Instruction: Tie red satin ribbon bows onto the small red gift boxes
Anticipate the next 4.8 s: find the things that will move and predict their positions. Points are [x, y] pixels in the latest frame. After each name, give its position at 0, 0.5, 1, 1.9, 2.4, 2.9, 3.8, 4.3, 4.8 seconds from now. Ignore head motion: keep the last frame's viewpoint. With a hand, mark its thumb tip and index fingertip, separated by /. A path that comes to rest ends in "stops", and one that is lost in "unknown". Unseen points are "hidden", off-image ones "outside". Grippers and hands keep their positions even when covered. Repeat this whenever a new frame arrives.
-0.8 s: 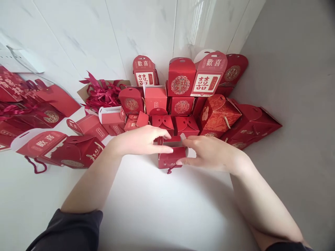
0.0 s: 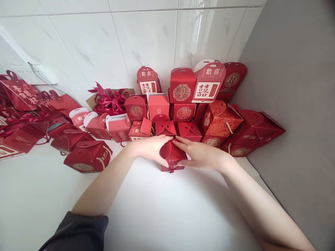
red satin ribbon: hidden hidden hidden [181, 142] [189, 149] [188, 150] [180, 138] [183, 139] [188, 118]
left hand: [172, 169]/[175, 138] [120, 96]/[117, 102] unknown
right hand: [179, 162]/[173, 141] [179, 160]/[173, 140] [180, 160]/[174, 139] [191, 145]/[185, 145] [193, 144]/[195, 147] [203, 126]/[196, 128] [190, 132]/[181, 138] [197, 172]/[201, 182] unknown

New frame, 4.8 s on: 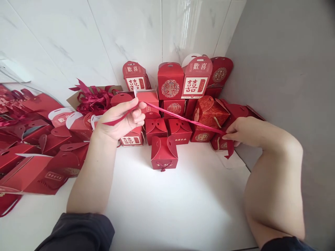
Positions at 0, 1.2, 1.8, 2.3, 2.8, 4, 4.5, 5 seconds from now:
red satin ribbon: [175, 116] [190, 152] [191, 152] [190, 153] [177, 151] [177, 153] stops
left hand: [142, 98]/[144, 108] [165, 142]/[164, 142] [166, 146]/[166, 142] [168, 145]/[166, 146] [162, 142]/[159, 134] [152, 147]/[161, 140] [151, 147]/[153, 146] [157, 145]/[153, 146]

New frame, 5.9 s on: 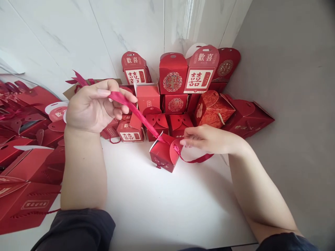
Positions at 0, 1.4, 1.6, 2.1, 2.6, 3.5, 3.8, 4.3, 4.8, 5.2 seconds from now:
small red gift box: [165, 153] [160, 150] [160, 150] [165, 154] [170, 163] stops
red satin ribbon: [153, 130] [163, 140] [163, 141] [165, 143] [174, 146] [178, 132] [181, 128] [179, 125] [185, 129] [185, 133]
left hand: [113, 93]/[116, 100] [154, 138]/[152, 138] [155, 139]/[152, 141] [151, 136]/[145, 140] [156, 116]/[156, 131] [183, 125]/[189, 123] [185, 124]/[193, 116] [184, 123]/[181, 127] [190, 135]/[185, 142] [194, 141]/[188, 144]
right hand: [183, 143]/[191, 145] [174, 139]/[180, 144] [173, 140]/[179, 146] [181, 130]/[195, 138] [205, 117]/[200, 131] [191, 121]/[193, 123] [187, 123]/[186, 125] [192, 111]/[188, 122] [196, 108]/[192, 127] [192, 111]/[186, 128]

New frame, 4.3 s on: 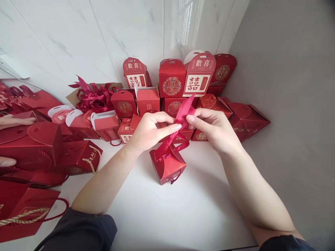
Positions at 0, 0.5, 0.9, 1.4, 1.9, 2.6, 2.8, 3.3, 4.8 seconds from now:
small red gift box: [168, 166] [169, 166] [169, 166] [169, 166] [168, 167] [171, 163] [175, 163] [181, 159] [181, 162]
red satin ribbon: [178, 128] [183, 131] [184, 135] [182, 135] [184, 135] [200, 121] [204, 122] [180, 111] [200, 118]
left hand: [183, 126]/[180, 129] [188, 137]/[184, 144] [193, 143]/[187, 146] [189, 130]/[186, 140] [188, 144]/[184, 146] [175, 157]/[179, 154] [177, 160]/[177, 154] [185, 154]/[181, 145] [182, 154]/[185, 152]
right hand: [190, 114]/[187, 125] [193, 111]/[191, 129] [190, 114]/[185, 130] [195, 111]/[190, 129] [193, 113]/[195, 125] [227, 87]/[223, 109] [228, 89]/[227, 109] [185, 86]/[199, 112] [215, 95]/[212, 113]

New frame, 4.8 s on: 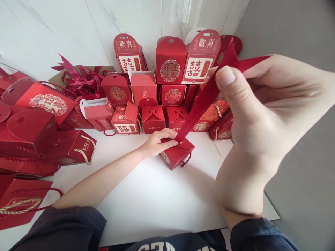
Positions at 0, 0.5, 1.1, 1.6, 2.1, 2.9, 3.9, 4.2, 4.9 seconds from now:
small red gift box: [176, 152] [176, 155] [175, 158] [174, 158] [172, 157] stops
red satin ribbon: [202, 102] [203, 104] [183, 133] [179, 135] [178, 136] [175, 135] [175, 135] [175, 134] [172, 135]
left hand: [178, 145]/[181, 142] [177, 148]/[179, 146] [178, 153]/[175, 151] [177, 152]/[176, 151] [174, 149]/[176, 148] [176, 146]/[177, 147] [173, 146]/[177, 144] [176, 142]/[179, 142] [173, 143]/[174, 144]
right hand: [223, 71]/[217, 96] [231, 61]/[221, 93] [204, 106]/[204, 105] [181, 146]/[179, 145] [178, 150]/[174, 145] [177, 141]/[169, 136] [176, 143]/[176, 143] [178, 142]/[179, 138] [174, 140]/[176, 139]

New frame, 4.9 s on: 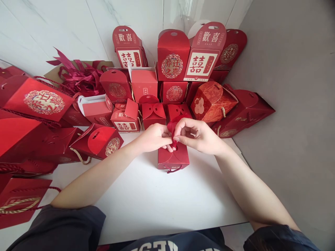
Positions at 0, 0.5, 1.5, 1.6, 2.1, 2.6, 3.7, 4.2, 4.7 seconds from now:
red satin ribbon: [173, 134] [174, 132] [175, 144] [176, 148] [175, 152] [176, 155] [173, 147] stops
left hand: [175, 141]/[176, 143] [179, 141]/[178, 147] [178, 139]/[179, 144] [178, 139]/[179, 145] [178, 150]/[179, 148] [175, 148]/[175, 148] [177, 143]/[176, 143] stops
right hand: [176, 139]/[178, 138] [179, 135]/[178, 130] [191, 180]/[181, 187] [189, 187]/[178, 207] [182, 182]/[169, 200] [186, 147]/[184, 149] [189, 143]/[188, 143] [189, 144]/[184, 139] [187, 143]/[183, 140]

